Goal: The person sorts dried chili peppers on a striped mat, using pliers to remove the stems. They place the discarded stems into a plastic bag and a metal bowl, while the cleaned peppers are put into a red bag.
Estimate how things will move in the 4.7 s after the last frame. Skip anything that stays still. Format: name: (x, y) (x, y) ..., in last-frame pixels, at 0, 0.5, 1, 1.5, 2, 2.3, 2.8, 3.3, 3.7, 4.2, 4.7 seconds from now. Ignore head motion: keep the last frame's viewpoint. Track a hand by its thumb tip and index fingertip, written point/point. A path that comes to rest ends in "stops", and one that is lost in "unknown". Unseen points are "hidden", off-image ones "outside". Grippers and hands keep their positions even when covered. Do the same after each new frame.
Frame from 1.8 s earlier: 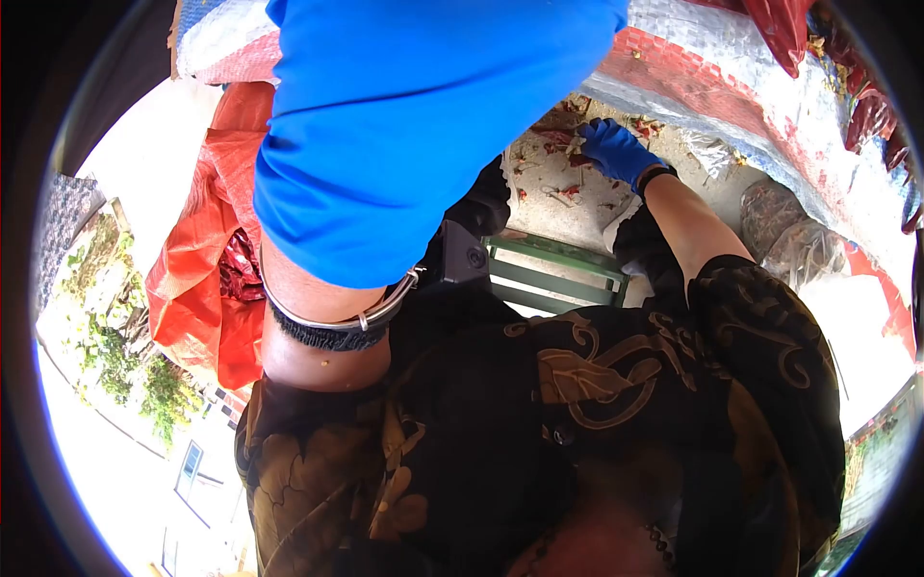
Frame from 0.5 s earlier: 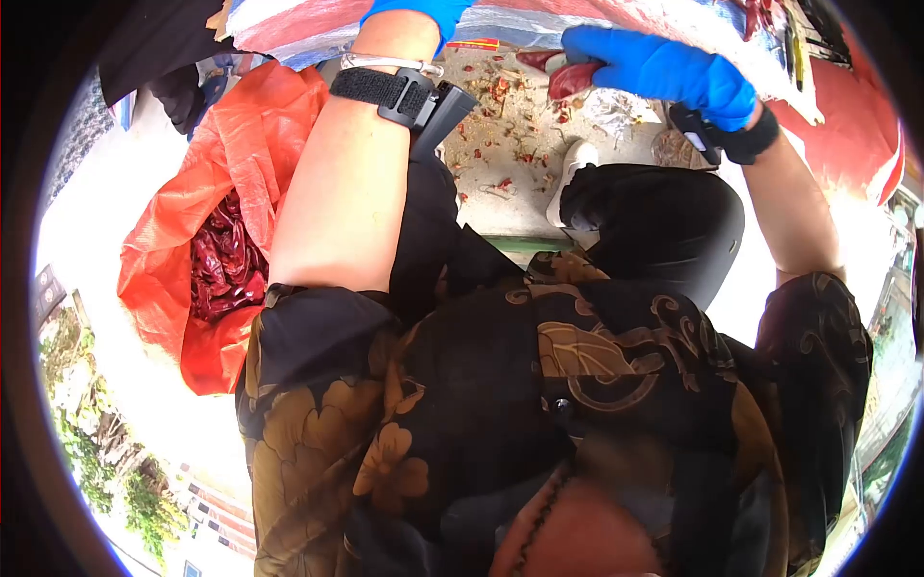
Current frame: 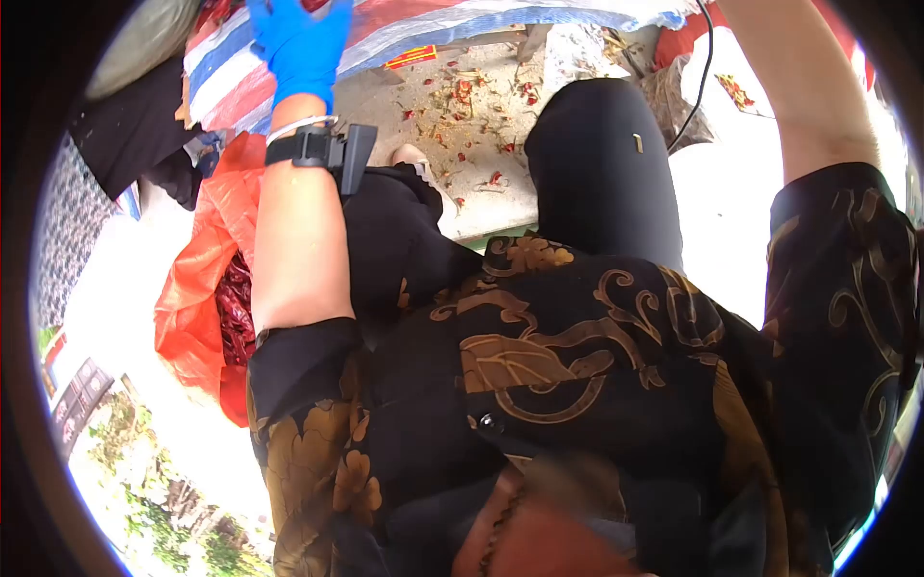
green slatted stool: (498, 238) (498, 238) (498, 238) (498, 238) (498, 238) (606, 231) (603, 228) (600, 224) (598, 222) (597, 231) (592, 235)

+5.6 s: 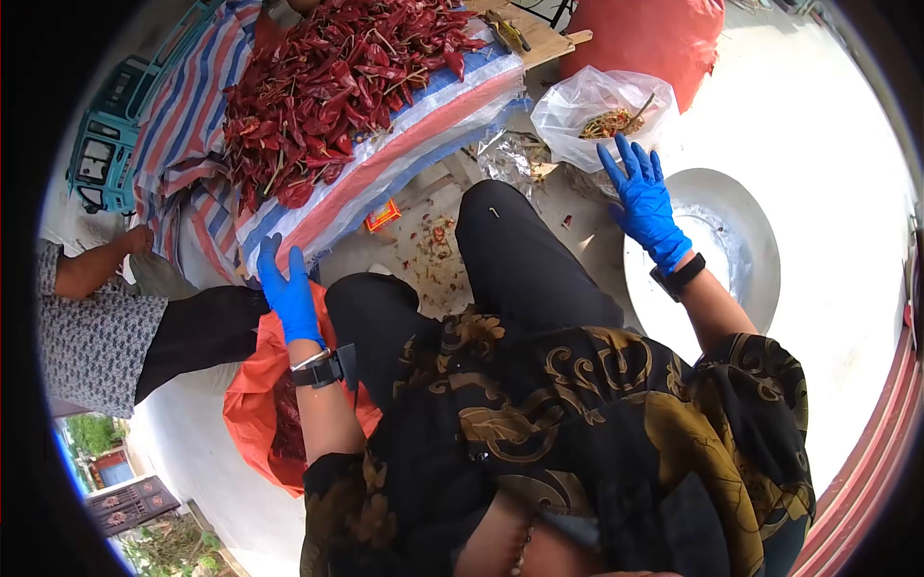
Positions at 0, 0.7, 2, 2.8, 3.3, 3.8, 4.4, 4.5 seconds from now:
clear plastic bag of stems: (603, 127) (620, 124) (534, 99) stops
plump dried red chili: hidden hidden hidden (326, 132) (326, 131) (334, 144) stops
left hand: (294, 250)/(275, 236) (303, 215)/(287, 204) (332, 152)/(301, 134) (340, 148)/(324, 137) (332, 151)/(316, 143) (348, 151)/(330, 135) (341, 152)/(331, 142) (345, 151)/(335, 141)
right hand: (615, 206)/(605, 153) (689, 108)/(688, 88) (380, 54)/(365, 40) (345, 121)/(319, 110) (343, 108)/(339, 107) (336, 129)/(339, 128) (342, 121)/(336, 130) (340, 120)/(338, 123)

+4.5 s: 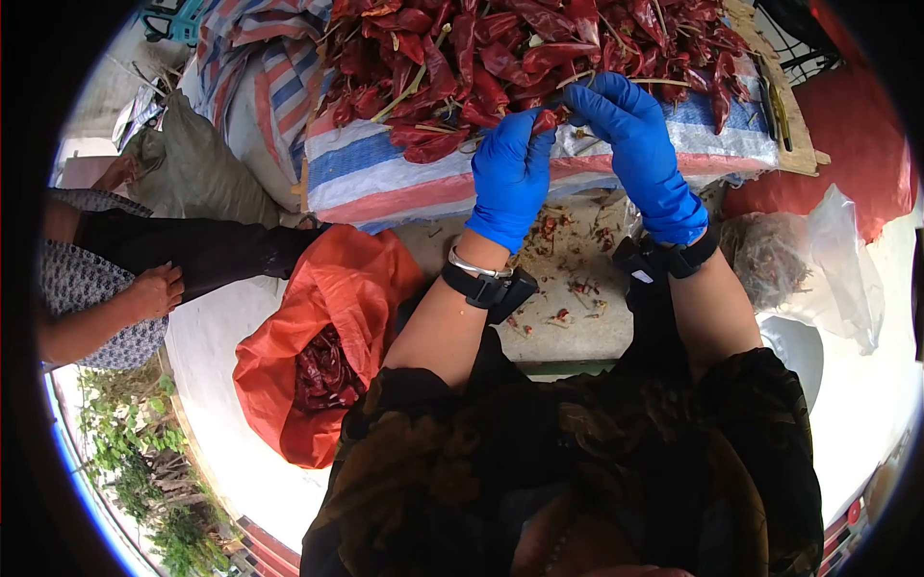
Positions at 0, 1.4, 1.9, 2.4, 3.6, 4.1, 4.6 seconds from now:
plump dried red chili: (543, 123) (539, 130) (537, 131) (515, 127) (482, 130) (481, 138) (517, 136)
long dried red chili: hidden (743, 86) (723, 68) (553, 117) (502, 110) (495, 119) (568, 145)
pale green dried leaf: hidden hidden hidden hidden (531, 59) (528, 87) (547, 106)
left hand: (550, 135)/(542, 112) (565, 122)/(555, 99) (573, 127)/(561, 104) (558, 114)/(555, 102) (526, 112)/(515, 104) (519, 114)/(500, 95) (561, 136)/(556, 118)
right hand: (581, 98)/(572, 97) (763, 107)/(777, 98) (715, 90)/(714, 73) (614, 113)/(603, 82) (572, 72)/(562, 46) (547, 129)/(540, 109) (568, 107)/(553, 97)

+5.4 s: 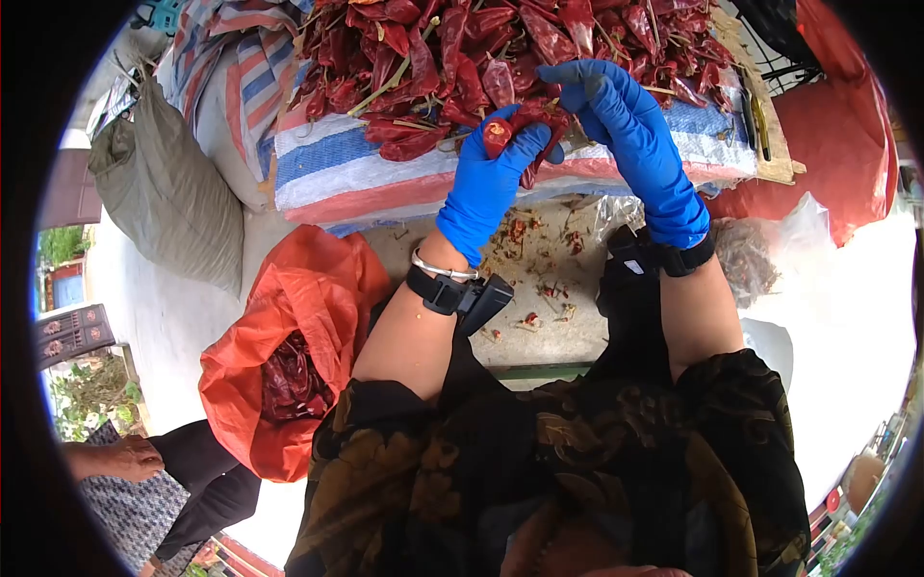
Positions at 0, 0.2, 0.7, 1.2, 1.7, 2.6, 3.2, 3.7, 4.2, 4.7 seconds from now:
plump dried red chili: (497, 137) (496, 132) (518, 167) (490, 142) (520, 142) (536, 182) (526, 158) (527, 169) (497, 135) (484, 134)
long dried red chili: (543, 147) (538, 152) (547, 166) (539, 163) (546, 175) (560, 147) (558, 168) (547, 146) (525, 123) (515, 118)
long pale chili stem: (655, 89) (655, 89) (655, 89) (655, 89) (655, 89) (655, 89) (655, 89) (655, 89) (655, 89) (678, 92)
left hand: (543, 134)/(537, 111) (542, 135)/(549, 124) (565, 178)/(553, 140) (532, 125)/(552, 133) (549, 136)/(575, 156) (556, 165)/(549, 141) (584, 156)/(582, 153) (572, 154)/(563, 140) (560, 137)/(525, 107) (549, 129)/(519, 103)
right hand: (584, 92)/(560, 83) (574, 121)/(562, 103) (571, 127)/(554, 120) (565, 113)/(550, 104) (573, 128)/(571, 118) (580, 117)/(564, 113) (576, 125)/(569, 126) (590, 106)/(572, 105) (730, 98)/(732, 73) (699, 110)/(697, 97)

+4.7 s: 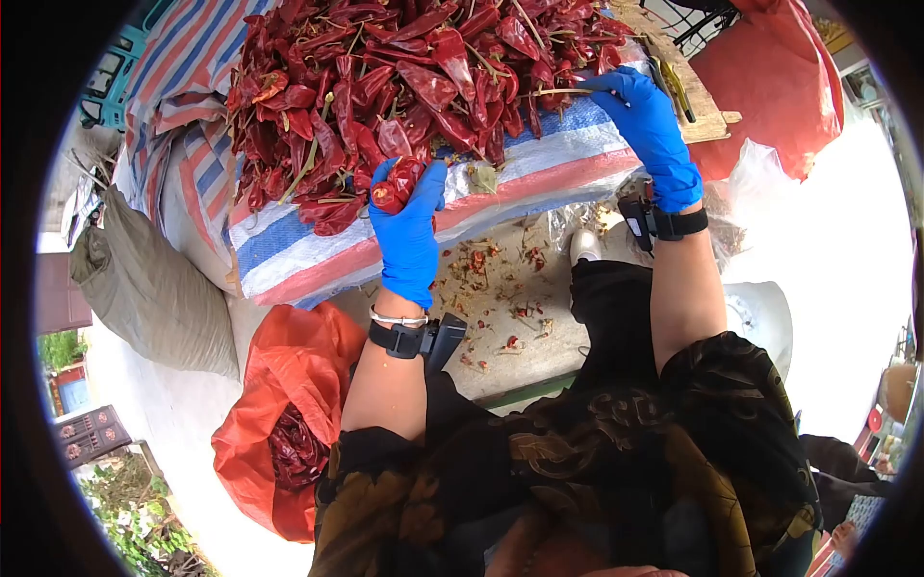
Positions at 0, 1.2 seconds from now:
plump dried red chili: (385, 196) (412, 197)
long dried red chili: (409, 173) (428, 177)
long pale chili stem: (560, 91) (463, 128)
right hand: (595, 98)/(589, 86) (494, 150)/(497, 129)

